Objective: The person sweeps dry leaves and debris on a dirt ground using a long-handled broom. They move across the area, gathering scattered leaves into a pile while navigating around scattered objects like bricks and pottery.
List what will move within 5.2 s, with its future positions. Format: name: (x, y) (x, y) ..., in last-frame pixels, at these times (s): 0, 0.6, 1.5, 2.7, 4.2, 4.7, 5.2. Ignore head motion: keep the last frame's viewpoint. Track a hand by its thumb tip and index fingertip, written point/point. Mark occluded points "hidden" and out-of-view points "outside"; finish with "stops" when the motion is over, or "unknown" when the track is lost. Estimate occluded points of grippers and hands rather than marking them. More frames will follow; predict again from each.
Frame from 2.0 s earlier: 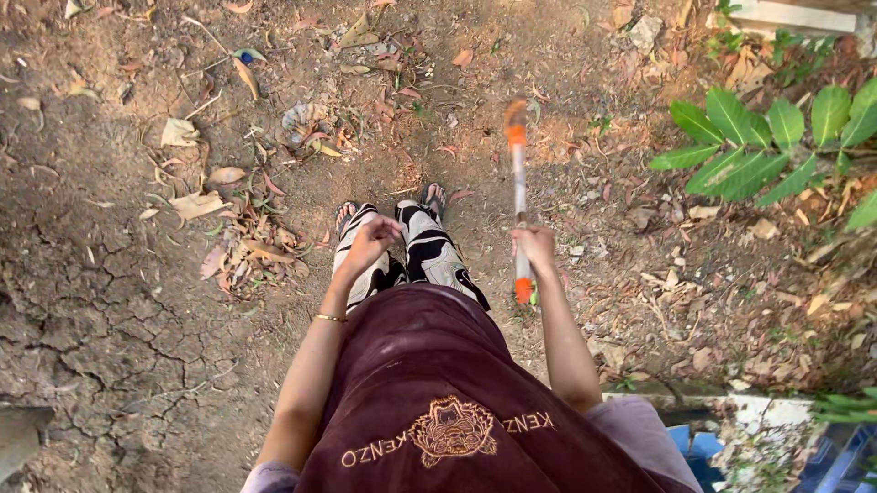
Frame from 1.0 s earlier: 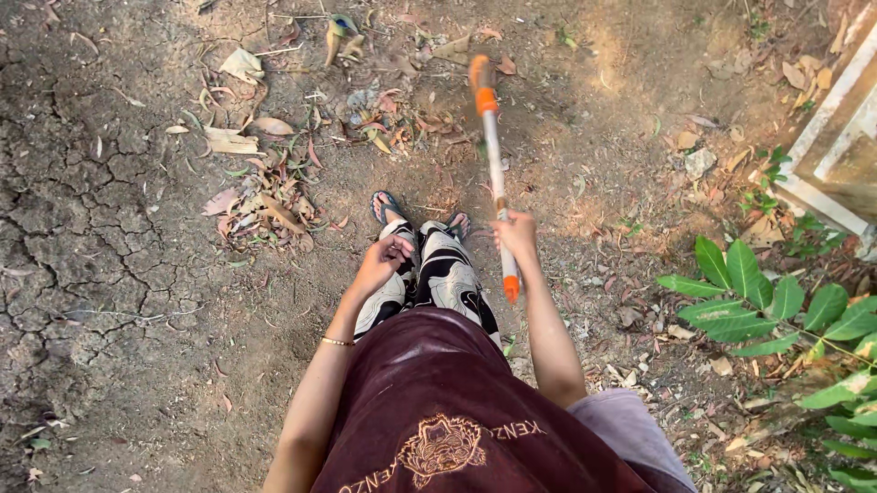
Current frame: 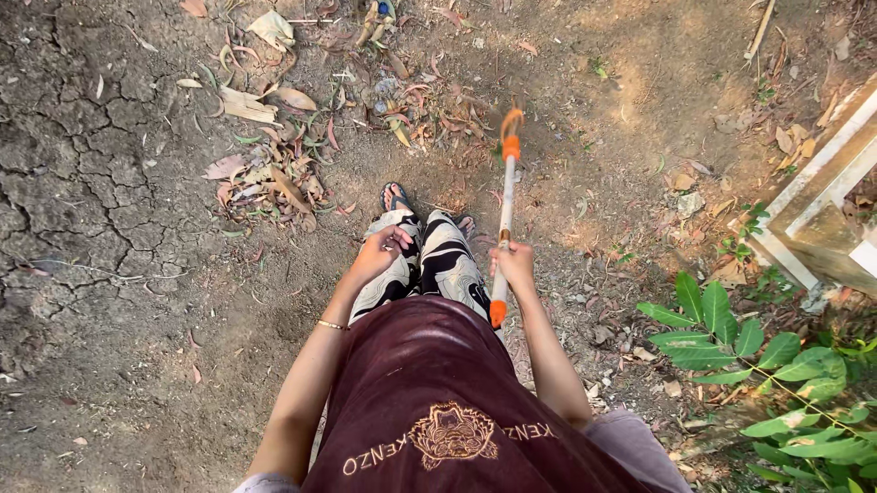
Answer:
broom with white and orange handle: (508, 203) (402, 135) (371, 92) (508, 171) outside (386, 75) (339, 219)
left hand: (394, 252)/(407, 242) (382, 245)/(390, 238) (369, 248)/(375, 237) (533, 220)/(521, 215) (474, 144)/(460, 138) (447, 144)/(428, 138) (427, 237)/(409, 232)
right hand: (488, 246)/(491, 247) (432, 195)/(432, 191) (413, 139)/(415, 138) (530, 156)/(532, 148) outside (414, 30)/(409, 30) (352, 197)/(352, 196)

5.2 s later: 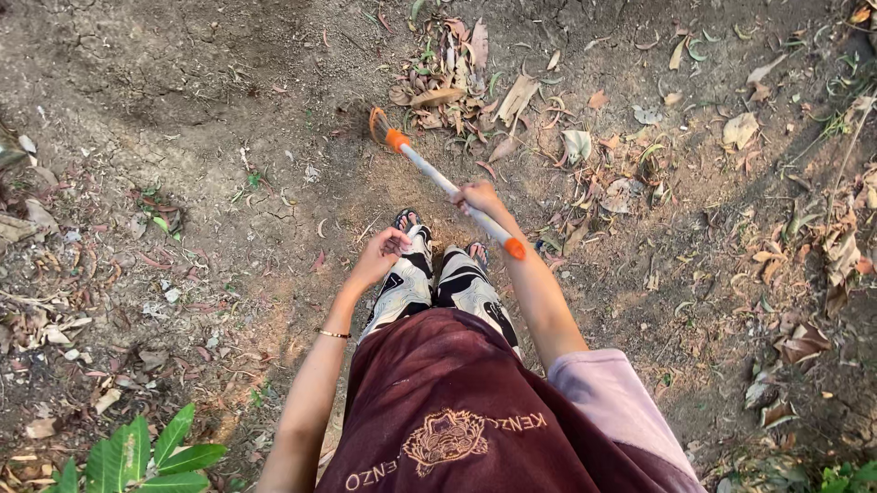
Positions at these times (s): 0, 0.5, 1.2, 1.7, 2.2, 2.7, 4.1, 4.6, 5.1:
broom with white and orange handle: (436, 175) (587, 203) (422, 111) (627, 187) (444, 55) (621, 139) (552, 110) (520, 92) (656, 170)
pile of dry leaves: (449, 82) (515, 66) (581, 84) (604, 78) (617, 72) (632, 88) (632, 118) (632, 118) (664, 106)
left hand: (396, 258)/(408, 245) (398, 242)/(410, 232) (399, 234)/(411, 221) (440, 209)/(452, 195) (463, 195)/(475, 179) (468, 189)/(480, 174) (414, 97)/(443, 57) (447, 111)/(474, 79) (522, 164)/(544, 146)
right hand: (453, 199)/(452, 197) (576, 238)/(580, 240) (447, 149)/(447, 149) (617, 210)/(617, 216) (462, 89)/(461, 87) (608, 166)/(608, 170) (536, 132)/(535, 135) (524, 133)/(525, 132) (643, 206)/(642, 206)

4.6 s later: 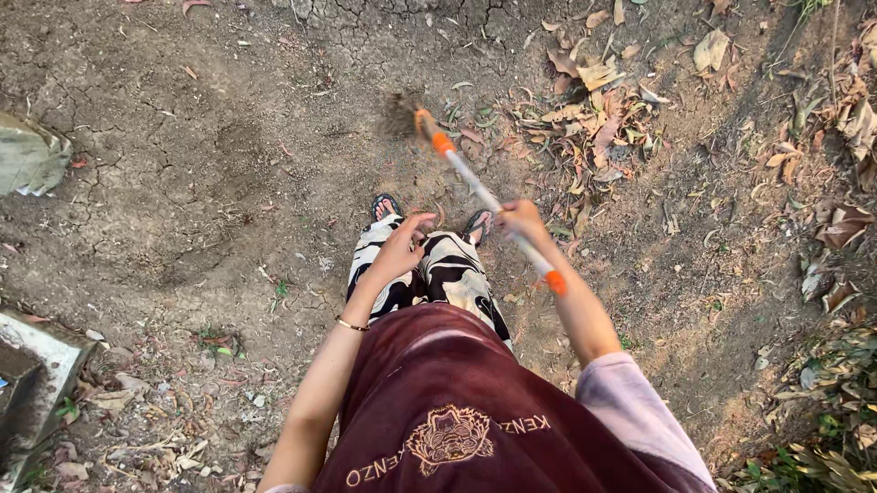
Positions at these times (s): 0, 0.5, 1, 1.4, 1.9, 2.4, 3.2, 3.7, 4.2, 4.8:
broom with white and orange handle: (474, 183) (623, 206) (559, 225) (655, 209) (538, 271) (671, 204) (682, 135) (599, 198) (680, 167) (614, 78)
pile of dry leaves: (596, 123) (612, 117) (633, 131) (657, 121) (672, 143) (688, 137) (694, 109) (632, 108) stops
left hand: (420, 251)/(431, 217) (500, 260)/(514, 236) (501, 256)/(517, 238) (498, 246)/(513, 227) (505, 236)/(520, 216) (514, 240)/(531, 223) (515, 236)/(530, 217) (530, 224)/(547, 208) (510, 218)/(525, 199) (512, 102)/(536, 89)
right hand: (492, 221)/(493, 215) (622, 245)/(621, 242) (576, 252)/(573, 244) (650, 246)/(652, 244) (551, 295)/(549, 283) (656, 247)/(659, 245) (667, 170)/(670, 166) (615, 229)/(616, 217) (674, 200)/(674, 197) (617, 108)/(616, 107)

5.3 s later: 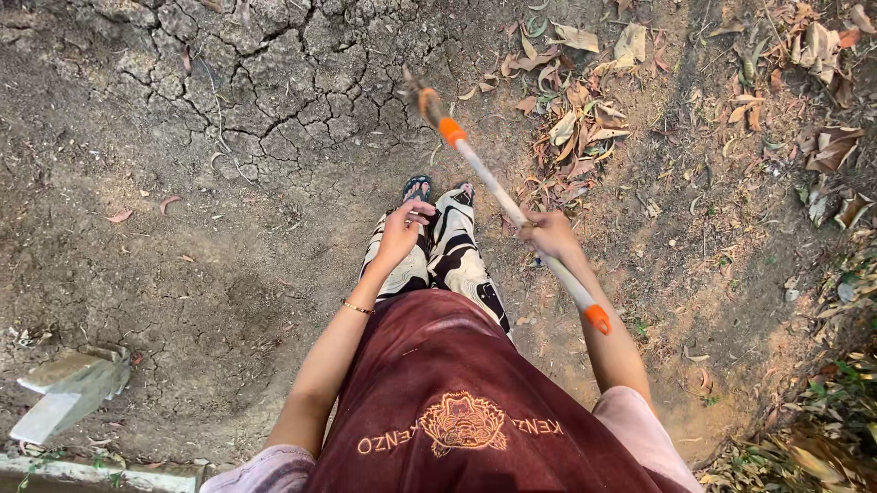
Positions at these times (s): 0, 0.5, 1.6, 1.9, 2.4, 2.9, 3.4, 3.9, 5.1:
broom with white and orange handle: (500, 196) (590, 155) (640, 139) (588, 274) (481, 334) (527, 229) (532, 290) (543, 318) (571, 276)
pile of dry leaves: (575, 123) (575, 123) (631, 103) (607, 114) stops
left hand: (413, 224)/(429, 208) (422, 216)/(438, 200) (479, 190)/(499, 180) (519, 179)/(539, 179) (534, 203)/(549, 213) (519, 174)/(533, 186) (527, 209)/(537, 224) (561, 252)/(572, 265) (599, 227)/(610, 238)
right hand: (523, 233)/(521, 219) (590, 197)/(591, 197) (634, 177)/(634, 176) (582, 293)/(580, 294) (474, 325)/(466, 327) (502, 235)/(498, 237) (505, 297)/(500, 296) (526, 305)/(524, 307) (553, 270)/(548, 270)

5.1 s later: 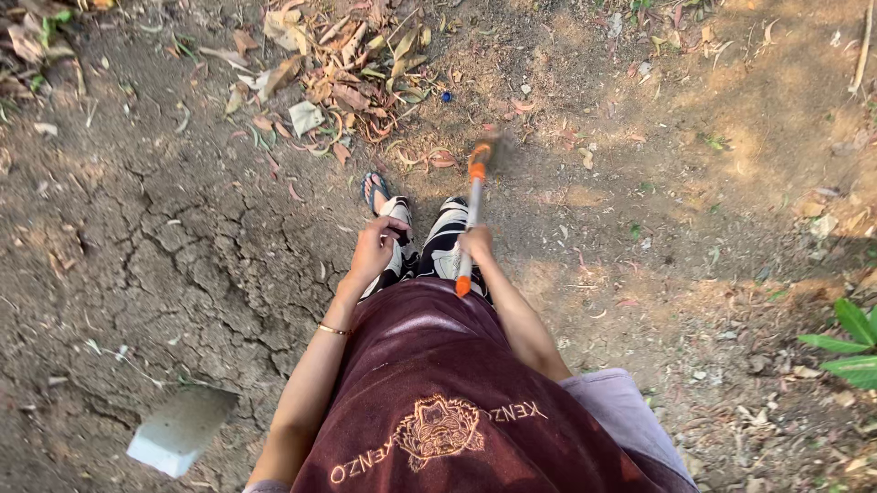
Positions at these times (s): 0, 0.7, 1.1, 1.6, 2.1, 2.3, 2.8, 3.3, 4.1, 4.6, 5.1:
broom with white and orange handle: (474, 208) (459, 225) (395, 194) (520, 230) (598, 203) (533, 163) (631, 183) (606, 126) (808, 48) (733, 56) (802, 54)
left hand: (388, 239)/(403, 225) (342, 201)/(361, 191) (335, 189)/(354, 181) (399, 183)/(421, 180) (481, 187)/(499, 180) (507, 180)/(523, 173) (540, 158)/(558, 150) (560, 88)/(577, 87) (642, 70)/(659, 64) (687, 51)/(702, 41) (723, 50)/(738, 42)
right hand: (461, 231)/(461, 235) (444, 258)/(444, 261) (394, 233)/(396, 237) (503, 266)/(504, 264) (568, 229)/(571, 229) (529, 218)/(527, 214) (618, 223)/(618, 220) (585, 158)/(590, 164) (772, 80)/(780, 79) (757, 106)/(750, 100) (782, 91)/(785, 89)

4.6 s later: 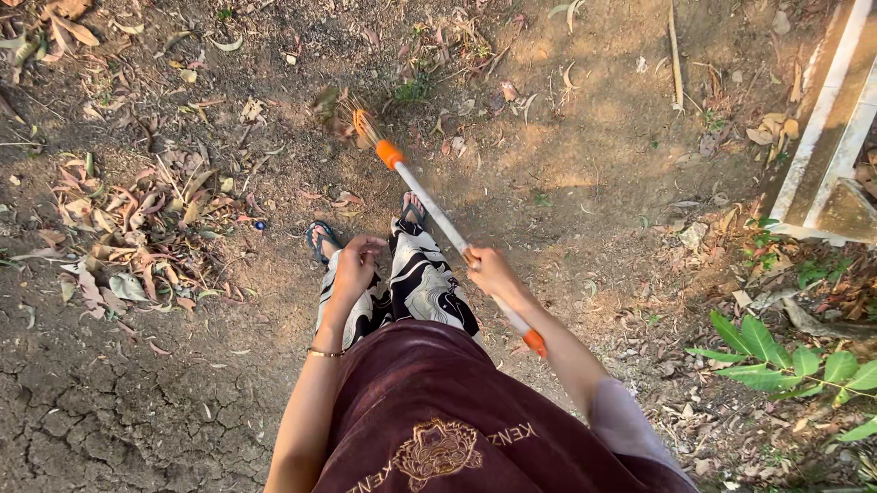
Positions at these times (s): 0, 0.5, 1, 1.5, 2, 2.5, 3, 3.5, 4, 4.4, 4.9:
broom with white and orange handle: (440, 219) (519, 188) (530, 202) (552, 141) (578, 198) (447, 245) (487, 247) (303, 300) (398, 239) (257, 277) (375, 292)
left hand: (369, 253)/(380, 241) (396, 251)/(408, 241) (396, 245)/(409, 234) (398, 253)/(412, 241) (416, 242)/(431, 233) (391, 261)/(403, 249) (345, 300)/(357, 289) (292, 327)/(301, 315) (283, 344)/(290, 330) (268, 355)/(274, 343) (259, 361)/(262, 350)
right hand: (471, 269)/(469, 257) (509, 230)/(513, 224) (544, 260)/(540, 247) (545, 192)/(550, 180) (578, 255)/(579, 242) (463, 286)/(463, 275) (475, 285)/(477, 289) (345, 330)/(341, 318) (393, 269)/(395, 271) (294, 306)/(292, 298) (381, 327)/(385, 327)

